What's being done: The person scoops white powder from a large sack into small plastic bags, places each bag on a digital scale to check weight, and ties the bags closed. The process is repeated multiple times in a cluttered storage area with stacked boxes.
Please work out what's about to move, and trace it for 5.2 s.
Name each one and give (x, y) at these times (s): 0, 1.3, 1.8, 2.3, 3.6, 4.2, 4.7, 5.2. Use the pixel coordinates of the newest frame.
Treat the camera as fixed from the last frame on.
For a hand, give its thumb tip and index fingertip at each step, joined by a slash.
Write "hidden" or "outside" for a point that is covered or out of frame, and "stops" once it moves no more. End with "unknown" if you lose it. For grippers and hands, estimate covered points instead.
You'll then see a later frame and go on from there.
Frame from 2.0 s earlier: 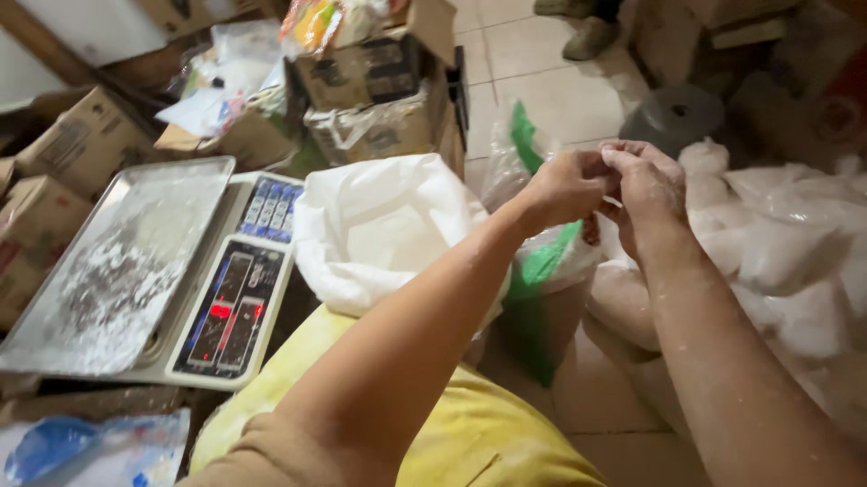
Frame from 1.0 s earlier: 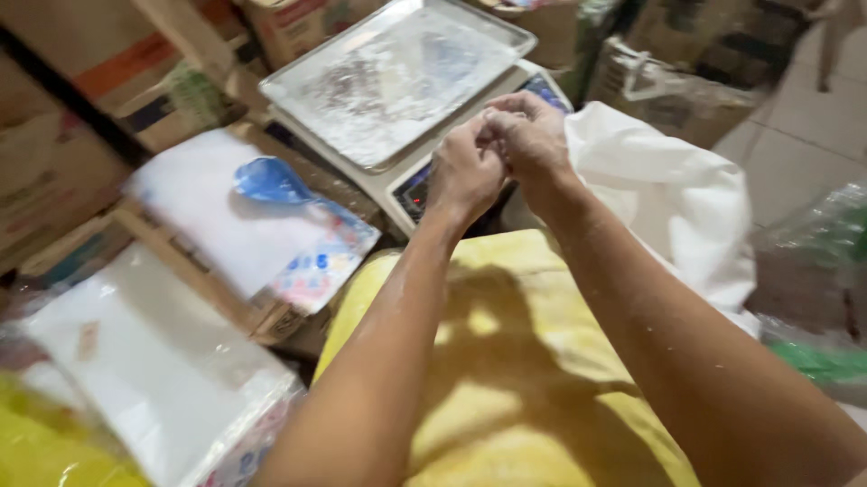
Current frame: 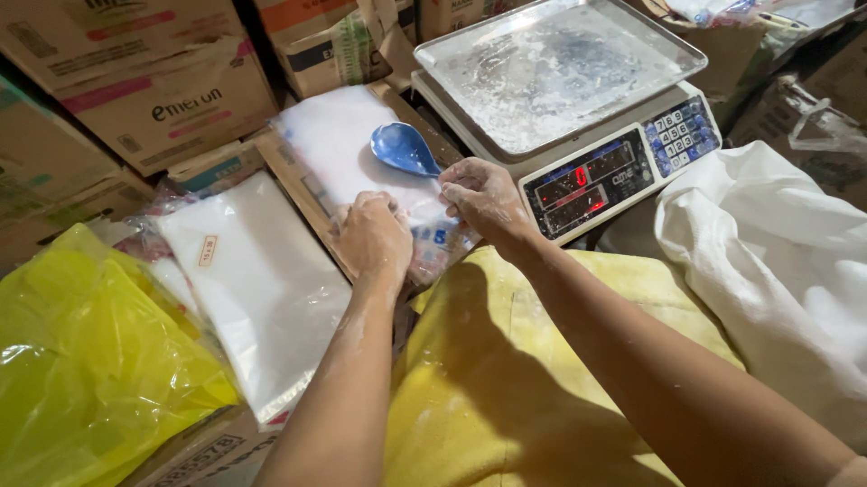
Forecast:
small clear plastic bag: hidden (487, 214) (542, 198) (593, 195) (649, 193) (637, 197) (616, 226) (610, 229)
left hand: (406, 215)/(395, 210) (527, 209)/(484, 215) (539, 190)/(547, 193) (564, 169)/(588, 165) (742, 219)/(740, 217) (743, 211)/(706, 185) (737, 265)/(674, 213) (728, 248)/(678, 193)
right hand: (447, 190)/(443, 186) (506, 238)/(514, 235) (562, 220)/(575, 226) (645, 199)/(636, 195) (754, 250)/(751, 208) (770, 256)/(764, 249) (687, 303)/(706, 284) (702, 296)/(710, 250)

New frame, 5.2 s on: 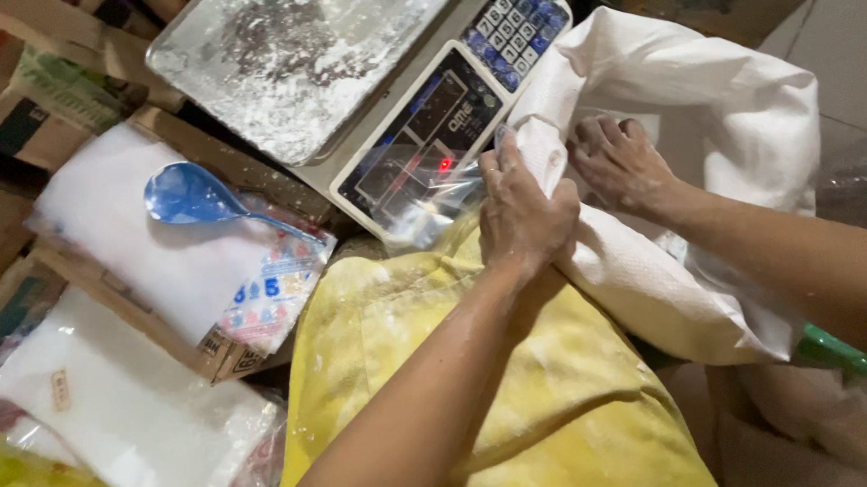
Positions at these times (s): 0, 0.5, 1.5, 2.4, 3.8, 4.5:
small clear plastic bag: (436, 206) (436, 205) (428, 204) (425, 206) (409, 188) (407, 197)
translucent plastic scooping container: (623, 138) (626, 145) (624, 163) hidden (639, 182) (643, 170)
left hand: (562, 185)/(498, 128) (565, 186)/(504, 130) (563, 180)/(501, 128) (566, 194)/(508, 128) (496, 149)/(491, 129) (515, 181)/(488, 128)
right hand: (589, 201)/(582, 149) (615, 168)/(577, 160) (636, 203)/(632, 138) (576, 213)/(597, 206) (668, 183)/(665, 203) (692, 168)/(699, 169)

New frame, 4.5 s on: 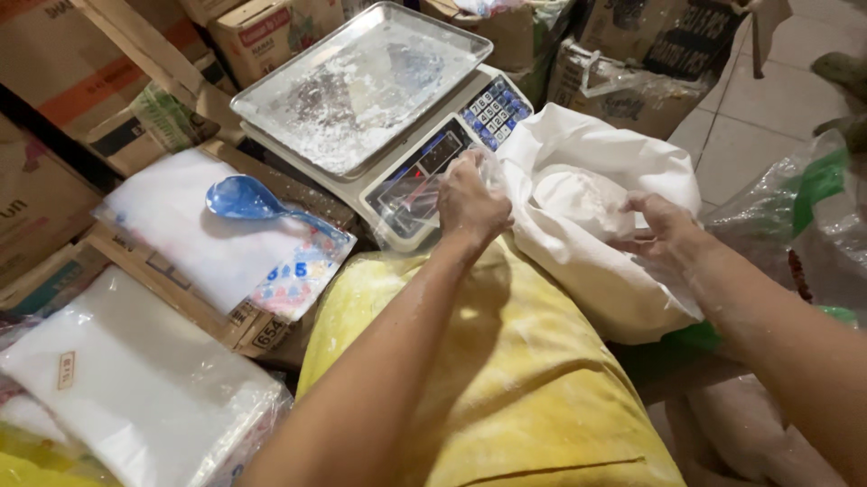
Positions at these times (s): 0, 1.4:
small clear plastic bag: (420, 200) (461, 140)
translucent plastic scooping container: (589, 206) (634, 95)
left hand: (499, 189)/(480, 155) (565, 110)/(566, 117)
right hand: (624, 207)/(631, 214) (627, 84)/(679, 28)

